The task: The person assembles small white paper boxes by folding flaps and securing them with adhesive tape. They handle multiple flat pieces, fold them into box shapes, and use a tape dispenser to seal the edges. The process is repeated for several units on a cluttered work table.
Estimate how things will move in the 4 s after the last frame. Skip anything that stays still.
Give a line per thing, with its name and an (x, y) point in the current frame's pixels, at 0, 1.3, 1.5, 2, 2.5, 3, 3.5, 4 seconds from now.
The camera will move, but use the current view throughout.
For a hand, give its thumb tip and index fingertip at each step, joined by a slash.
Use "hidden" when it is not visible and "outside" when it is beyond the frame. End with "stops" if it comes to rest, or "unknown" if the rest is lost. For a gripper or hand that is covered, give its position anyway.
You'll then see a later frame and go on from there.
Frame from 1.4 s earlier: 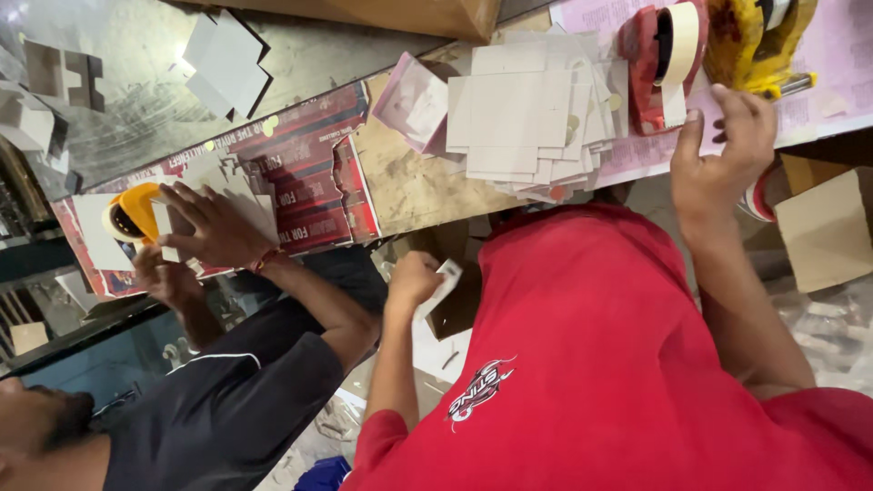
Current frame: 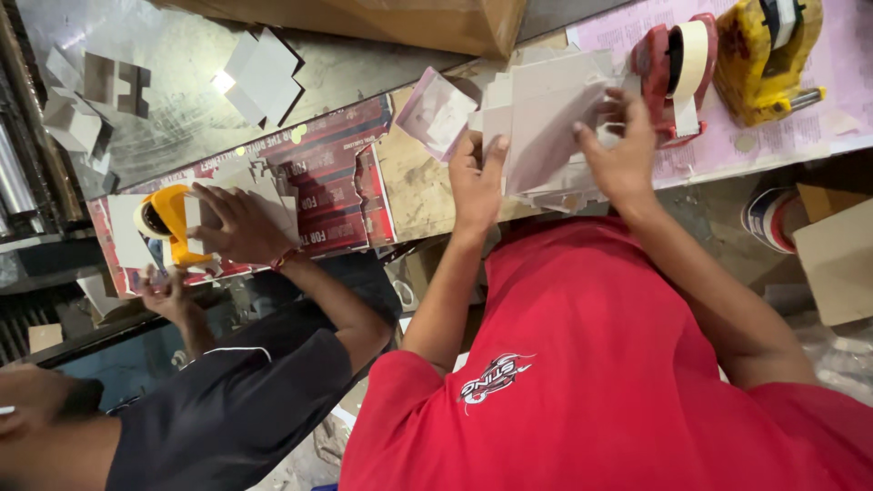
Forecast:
white paper box blank: (548, 120) (508, 118) (532, 129) (533, 133) (548, 135) (562, 137) (562, 140) (570, 143)
small red round sticker: hidden (655, 117) (650, 117) (611, 129) (610, 128) (623, 124) (629, 130) hidden
left hand: (507, 131)/(502, 143) (475, 143)/(482, 115) (476, 145)/(452, 112) (487, 157)/(460, 120) (502, 169)/(473, 130) (514, 181)/(485, 141) (513, 180)/(486, 142) (527, 186)/(500, 153)
right hand: (576, 132)/(608, 93) (669, 115)/(661, 118) (661, 122)/(657, 118) (624, 130)/(616, 128) (622, 132)/(617, 122) (623, 132)/(661, 92) (629, 133)/(630, 121) (635, 116)/(632, 120)

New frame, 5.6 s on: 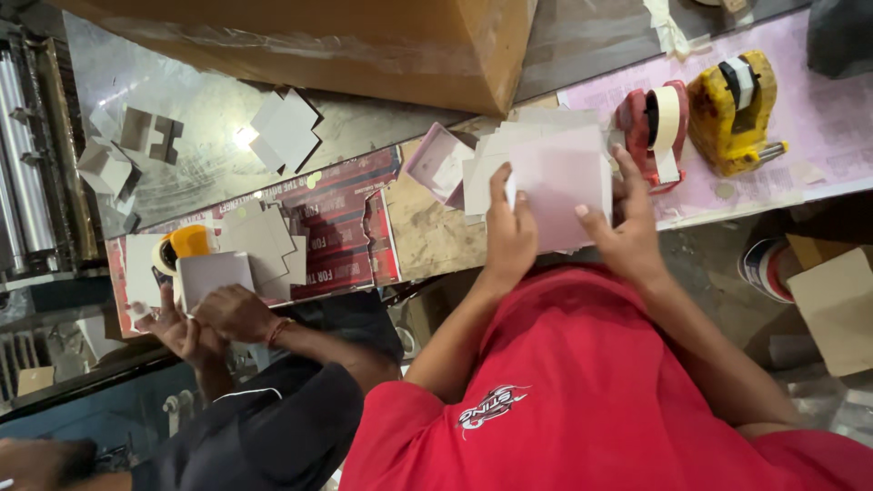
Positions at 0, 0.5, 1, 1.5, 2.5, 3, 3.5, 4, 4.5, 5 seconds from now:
white paper box blank: (562, 188) (539, 173) (547, 163) (530, 171) (536, 167) (537, 169) (541, 182) stops
left hand: (518, 192)/(510, 160) (498, 186)/(488, 163) (507, 172)/(504, 146) (505, 172)/(501, 153) (544, 184)/(532, 145) (537, 181)/(534, 147) (536, 190)/(534, 156) stops
right hand: (584, 211)/(616, 152) (602, 187)/(597, 166) (583, 162)/(593, 117) (556, 166)/(558, 131) (564, 181)/(557, 138) (555, 181)/(555, 139) (668, 161)/(679, 156) (659, 162)/(660, 171) (665, 190)/(686, 183) (658, 206)/(680, 216)

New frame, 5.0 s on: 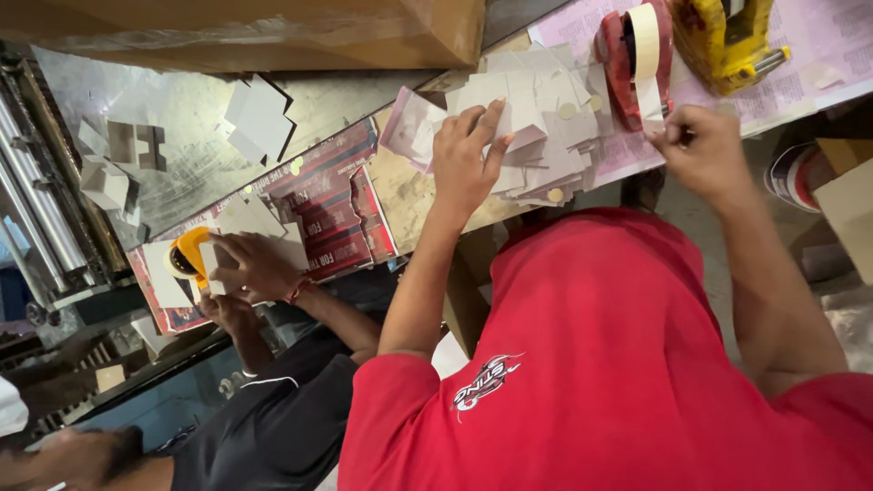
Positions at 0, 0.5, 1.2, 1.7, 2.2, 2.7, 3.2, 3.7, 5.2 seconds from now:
white paper box blank: (521, 125) (521, 127) (521, 127) (521, 126) (520, 127) (518, 130) (519, 125) (519, 128) (536, 139)
short strip of cream tape: hidden hidden (694, 63) (730, 109) (602, 75) (553, 48) (527, 42) (516, 79) (538, 93)
short strip of cream tape: hidden hidden hidden hidden (584, 129) (552, 124) (530, 115) (520, 121) hidden
left hand: (510, 136)/(501, 102) (511, 137)/(500, 100) (513, 142)/(503, 106) (512, 139)/(501, 105) (513, 145)/(503, 109) (517, 143)/(506, 106) (518, 144)/(507, 105) (518, 144)/(507, 105) (538, 129)/(520, 133)
right hand: (654, 134)/(678, 142) (682, 141)/(693, 147) (664, 96)/(662, 104) (715, 135)/(716, 135) (586, 135)/(590, 120) (560, 118)/(579, 30) (541, 107)/(547, 14) (521, 125)/(515, 57) (554, 147)/(552, 143)

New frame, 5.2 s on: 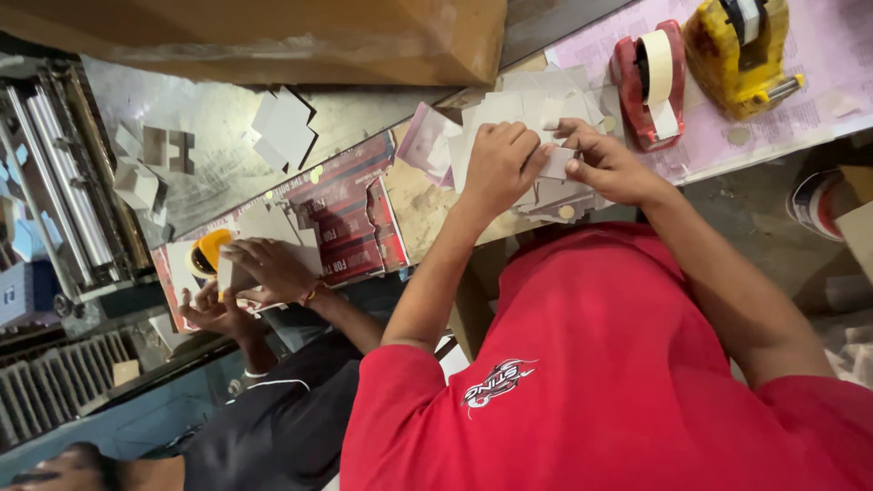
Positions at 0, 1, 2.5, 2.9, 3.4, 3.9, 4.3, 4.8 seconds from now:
white paper box blank: (548, 158) (557, 158) (554, 159) (556, 160) (559, 160) (557, 158) (531, 142) (539, 144)
short strip of cream tape: (552, 115) (589, 102) (568, 152) hidden hidden hidden hidden hidden
left hand: (551, 149)/(533, 152) (562, 149)/(547, 150) (558, 143)/(550, 147) (557, 146)/(551, 146) (558, 143)/(550, 147) (561, 148)/(547, 147) (551, 192)/(551, 182) (550, 159)/(540, 117)
right hand: (566, 166)/(564, 162) (584, 151)/(588, 112) (563, 157)/(573, 163) (573, 169)/(577, 159) (579, 173)/(583, 156) (586, 162)/(580, 151) (575, 164)/(592, 97) (564, 162)/(559, 125)

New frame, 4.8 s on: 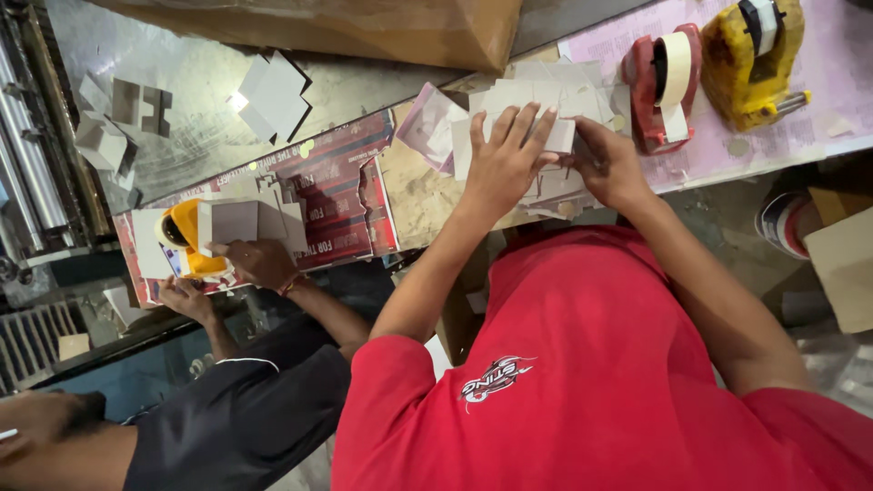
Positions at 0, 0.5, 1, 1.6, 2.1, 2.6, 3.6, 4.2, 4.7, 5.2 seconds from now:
white paper box blank: (546, 139) (548, 142) (552, 143) (552, 144) (550, 143) (550, 141) (550, 139) (548, 137) (550, 136) (533, 155)
short strip of cream tape: hidden hidden hidden hidden (713, 83) (727, 122) (617, 60) (569, 67) (596, 82) (587, 128)
short strip of cream tape: hidden hidden hidden hidden hidden (680, 159) (587, 129) (559, 131) (559, 135) hidden
left hand: (557, 154)/(552, 110) (554, 155)/(551, 115) (558, 158)/(552, 118) (557, 157)/(551, 117) (554, 156)/(550, 115) (555, 157)/(550, 116) (557, 156)/(553, 114) (554, 156)/(547, 112) (556, 149)/(547, 107) (536, 113)/(490, 84)
right hand: (567, 160)/(566, 122) (671, 122)/(685, 111) (683, 127)/(675, 131) (695, 171)/(704, 168) (664, 139)/(716, 89) (683, 167)/(733, 123) (577, 139)/(616, 51) (555, 144)/(574, 65) (575, 139)/(598, 81) (557, 192)/(591, 122)

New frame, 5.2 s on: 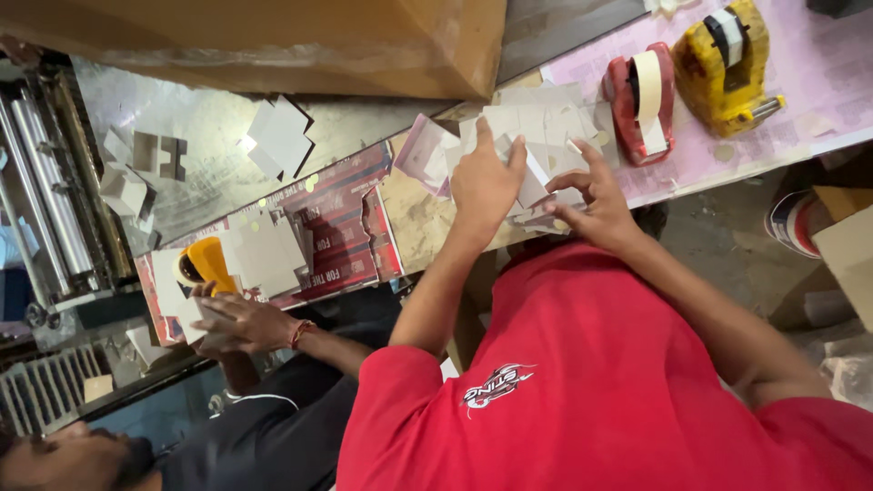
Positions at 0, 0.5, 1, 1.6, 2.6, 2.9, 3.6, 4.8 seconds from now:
white paper box blank: (525, 175) (531, 161) (539, 160) (543, 162) (540, 162) (538, 159) (538, 160) hidden
white paper box blank: (507, 123) (507, 123) (507, 123) (507, 123) (507, 123) (507, 123) (507, 123) (500, 159)
short strip of cream tape: (574, 146) (568, 104) (567, 125) (584, 132) (553, 154) (554, 151) (549, 158) hidden
left hand: (523, 136)/(479, 113) (531, 143)/(521, 148) (537, 143)/(525, 149) (539, 144)/(528, 150) (537, 145)/(528, 147) (542, 151)/(527, 152) (544, 148)/(525, 149) (465, 225)/(449, 218)
right hand: (552, 208)/(578, 140) (556, 151)/(563, 107) (560, 152)/(562, 124) (579, 139)/(579, 132) (552, 160)/(554, 122) (542, 165)/(553, 153) (556, 160)/(544, 155) (551, 186)/(550, 156)

